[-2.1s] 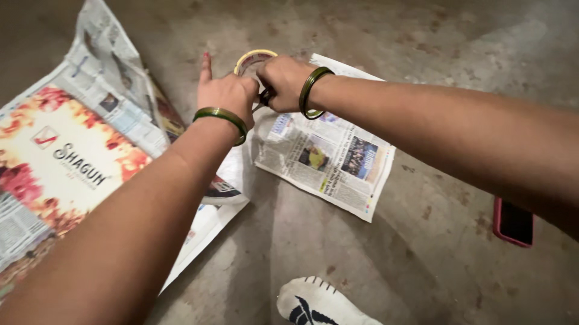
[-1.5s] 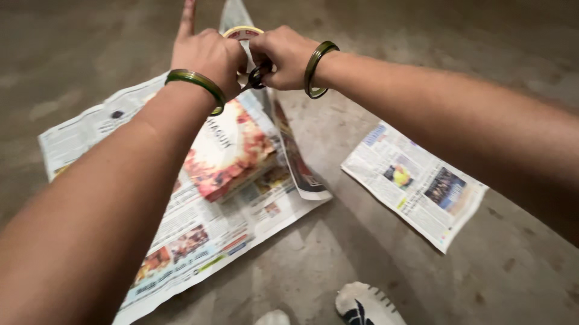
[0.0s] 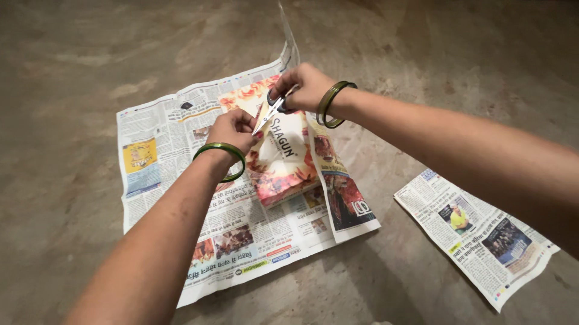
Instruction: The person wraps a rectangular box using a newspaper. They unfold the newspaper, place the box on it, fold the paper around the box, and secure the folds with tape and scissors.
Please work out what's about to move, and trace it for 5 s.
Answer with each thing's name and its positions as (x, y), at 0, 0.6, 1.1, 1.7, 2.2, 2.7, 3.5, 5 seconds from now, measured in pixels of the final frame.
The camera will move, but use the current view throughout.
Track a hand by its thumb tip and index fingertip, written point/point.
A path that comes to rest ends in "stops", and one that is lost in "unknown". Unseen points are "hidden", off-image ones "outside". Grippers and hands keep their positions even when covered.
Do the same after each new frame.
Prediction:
roll of masking tape: (252, 149) (256, 135) (260, 144) (265, 147) (268, 143) (266, 148) stops
black-handled scissors: (272, 108) (262, 92) (251, 101) (255, 99) (251, 98) (249, 99) (253, 89) (257, 83)
left hand: (260, 136)/(255, 129) (257, 129)/(252, 122) (263, 123)/(261, 107) (269, 125)/(263, 113) (270, 120)/(263, 112) (270, 124)/(263, 118) (274, 129)/(264, 118) (269, 126)/(265, 111)
right hand: (284, 107)/(275, 99) (267, 110)/(277, 94) (266, 114)/(268, 85) (270, 108)/(269, 81) (266, 109)/(265, 80) (264, 115)/(260, 83) (267, 106)/(266, 74) (269, 97)/(273, 76)

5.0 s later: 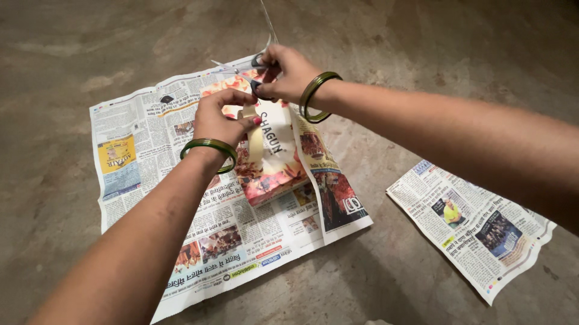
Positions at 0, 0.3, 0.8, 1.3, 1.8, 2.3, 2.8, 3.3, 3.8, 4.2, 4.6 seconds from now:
black-handled scissors: (244, 76) (268, 91) (272, 108) (279, 104) (277, 113) (275, 112) (274, 113) (276, 108) (277, 107) (283, 106) (274, 109)
left hand: (259, 121)/(254, 105) (253, 122)/(245, 100) (253, 118)/(249, 96) (254, 124)/(249, 93) (261, 126)/(260, 94) (262, 127)/(258, 95) (261, 126)/(259, 96) (257, 121)/(258, 100) (258, 120)/(258, 98) (254, 119)/(254, 99) (263, 123)/(264, 101)
right hand: (258, 90)/(261, 67) (280, 111)/(294, 104) (285, 128)/(301, 115) (293, 128)/(312, 113) (290, 131)/(301, 116) (290, 124)/(300, 118) (293, 120)/(299, 116) (290, 123)/(302, 115) (293, 125)/(309, 111) (301, 122)/(313, 111) (289, 128)/(302, 119)

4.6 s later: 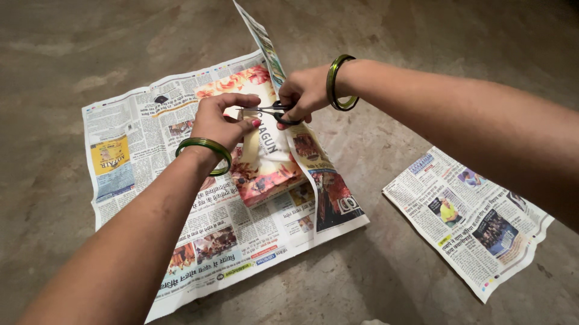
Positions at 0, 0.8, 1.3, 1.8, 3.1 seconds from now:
left hand: (258, 123)/(259, 102) (245, 117)/(245, 99) (247, 125)/(247, 99) (255, 125)/(257, 101) (261, 125)/(263, 101)
right hand: (284, 128)/(297, 119) (294, 124)/(308, 113) stops

